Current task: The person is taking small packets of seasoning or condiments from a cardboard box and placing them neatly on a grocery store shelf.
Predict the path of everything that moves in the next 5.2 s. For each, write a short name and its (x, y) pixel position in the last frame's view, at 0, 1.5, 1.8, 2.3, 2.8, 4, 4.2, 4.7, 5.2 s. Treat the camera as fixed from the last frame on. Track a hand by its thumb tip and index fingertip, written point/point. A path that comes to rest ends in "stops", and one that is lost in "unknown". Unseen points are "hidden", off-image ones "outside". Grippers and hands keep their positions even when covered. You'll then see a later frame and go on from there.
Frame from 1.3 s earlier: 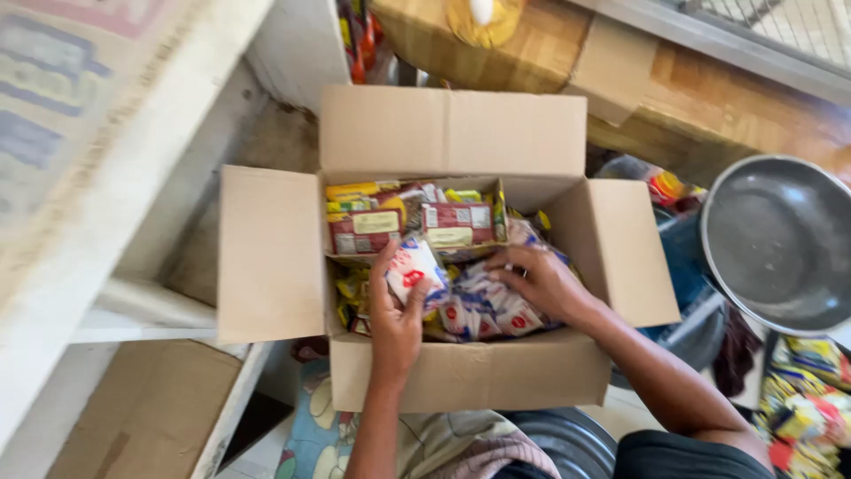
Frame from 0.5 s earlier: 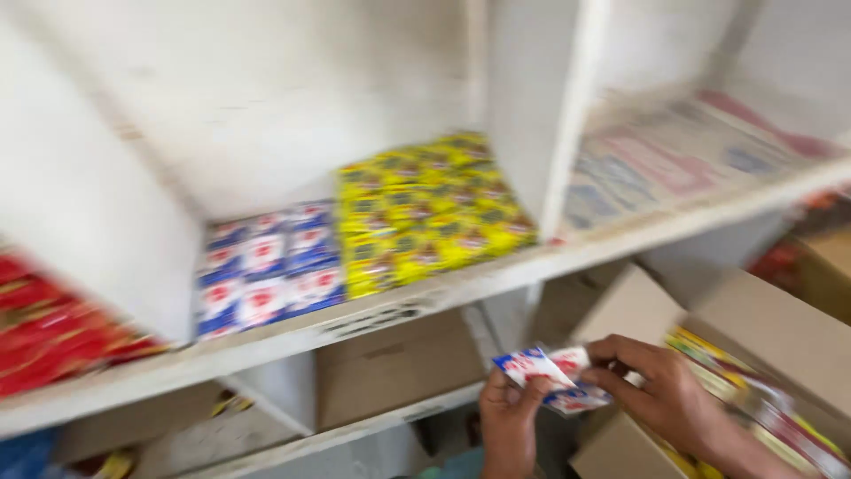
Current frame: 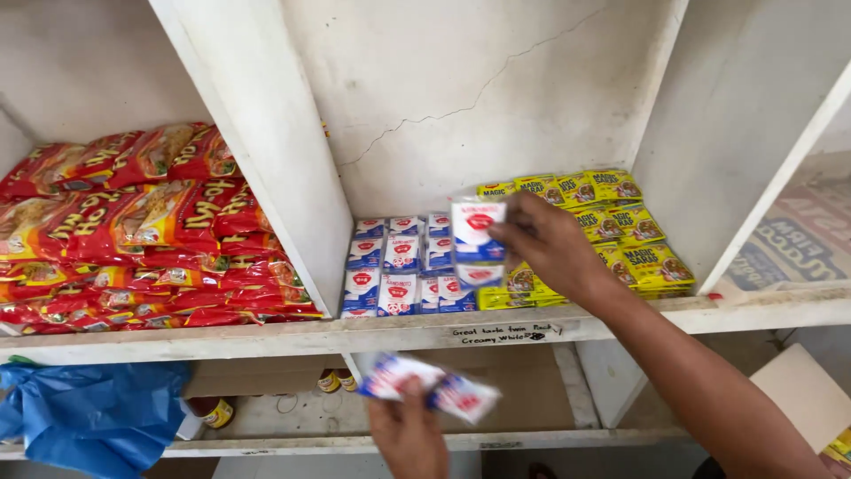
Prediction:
blue and white seasoning sachet strip: (428, 389) (360, 242) (364, 244) (366, 241) (413, 167) (448, 155) (430, 157) (396, 173) (401, 223)
blue and white seasoning sachet strip: (479, 239) (443, 225) stops
left hand: (411, 383)/(395, 370) (329, 254)/(327, 254) (332, 251)/(330, 252) (330, 251)/(329, 249) (402, 183)/(407, 172) (394, 263)/(389, 241) (402, 262)/(399, 240) (345, 264)/(343, 245) (360, 251)/(360, 225)
right hand: (495, 232)/(502, 221) (482, 245)/(471, 234) (503, 292)/(486, 267) (509, 276)/(489, 256) (428, 168)/(435, 157) (458, 161)/(464, 152) (444, 158)/(451, 154) (410, 164)/(416, 162) (425, 199)/(427, 193)

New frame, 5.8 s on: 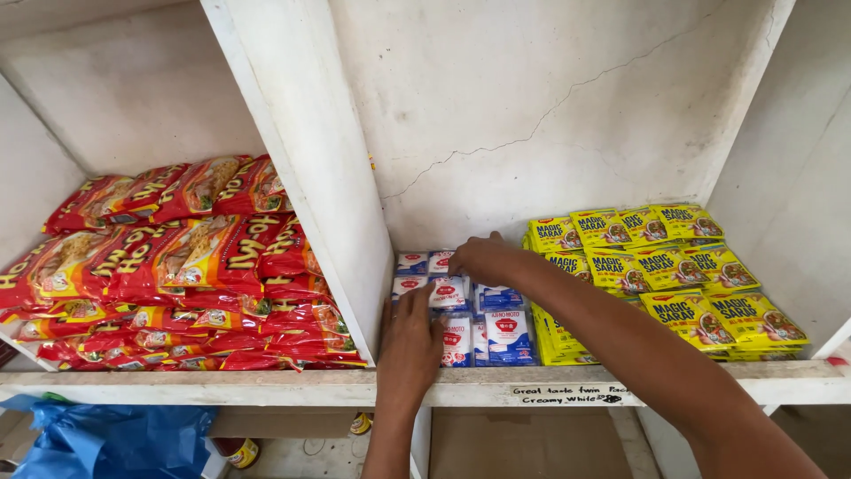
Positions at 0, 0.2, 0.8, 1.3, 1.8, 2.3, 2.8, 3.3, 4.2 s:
left hand: (441, 318)/(429, 284) (443, 321)/(431, 281) (421, 321)/(429, 284) (460, 403)/(460, 405) outside outside outside outside outside
right hand: (466, 272)/(451, 277) (456, 272)/(442, 273) (466, 299)/(449, 280) (673, 465)/(642, 424) outside outside outside outside outside

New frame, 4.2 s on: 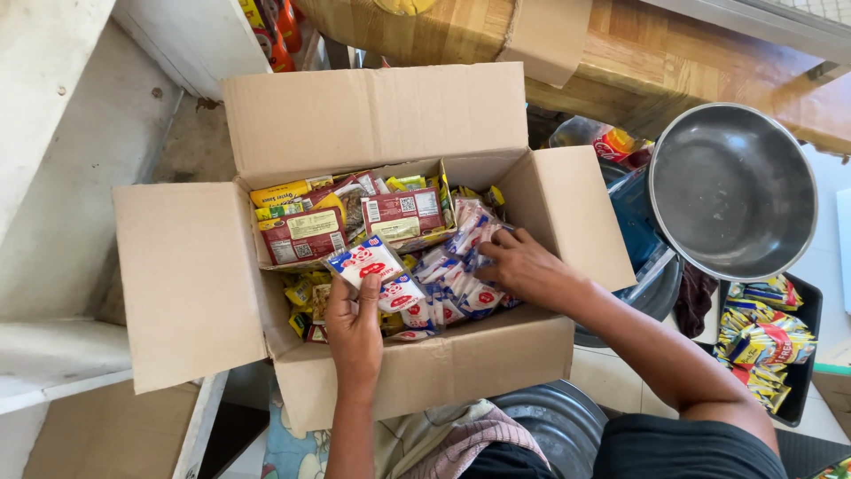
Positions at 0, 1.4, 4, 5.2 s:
blue and white seasoning sachet strip: (380, 278) (364, 282) outside hidden
left hand: (371, 278)/(375, 267) (342, 287)/(346, 270) unknown
right hand: (497, 280)/(479, 276) (468, 265)/(466, 256) unknown

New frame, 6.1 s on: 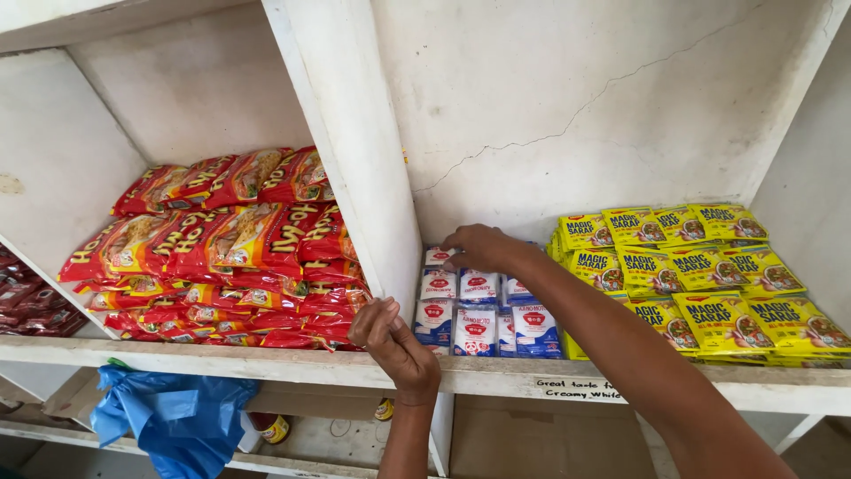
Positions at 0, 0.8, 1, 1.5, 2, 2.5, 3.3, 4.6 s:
right hand: (446, 274)/(442, 255) outside/(608, 460) outside outside outside outside outside outside

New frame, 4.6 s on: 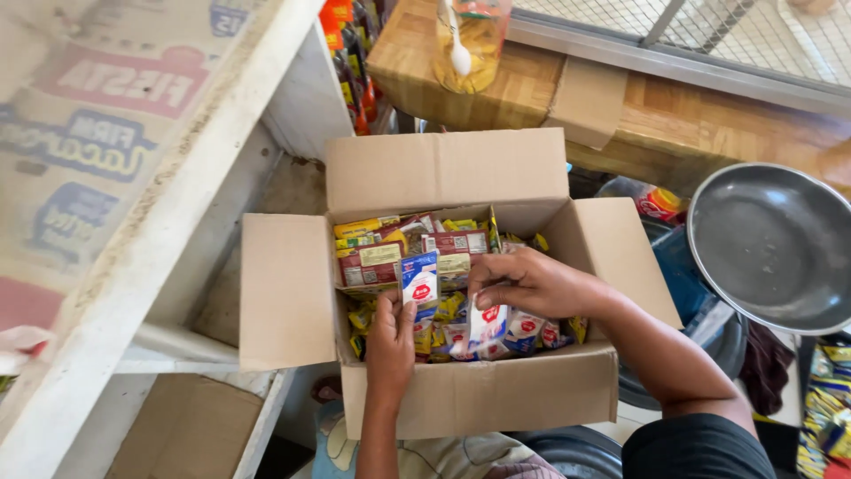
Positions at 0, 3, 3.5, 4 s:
blue and white seasoning sachet strip: (487, 319) outside hidden hidden
right hand: (477, 301)/(474, 294) outside unknown

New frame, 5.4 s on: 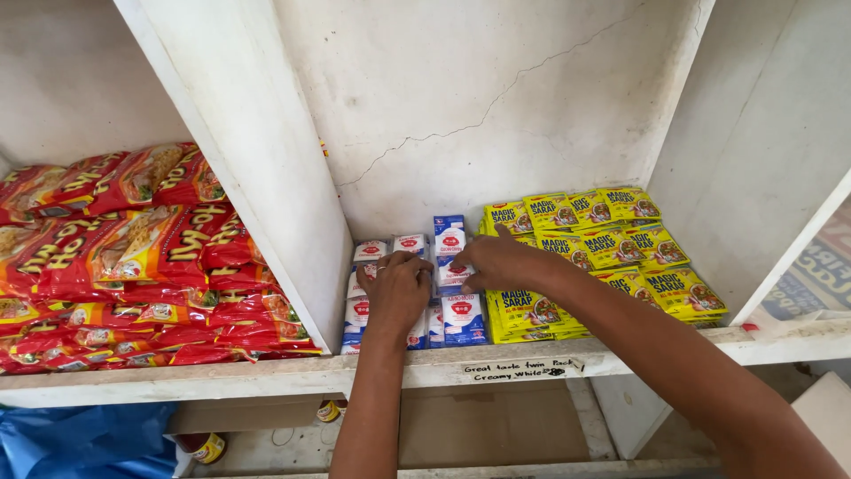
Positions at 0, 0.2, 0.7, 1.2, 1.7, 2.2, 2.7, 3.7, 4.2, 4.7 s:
left hand: (422, 275)/(428, 271) (422, 274)/(427, 270) (447, 272)/(437, 262) (418, 256)/(420, 252) outside outside outside outside outside outside
right hand: (466, 295)/(455, 269) (470, 300)/(455, 274) (475, 279)/(461, 259) (523, 296)/(510, 272) outside outside outside outside outside outside

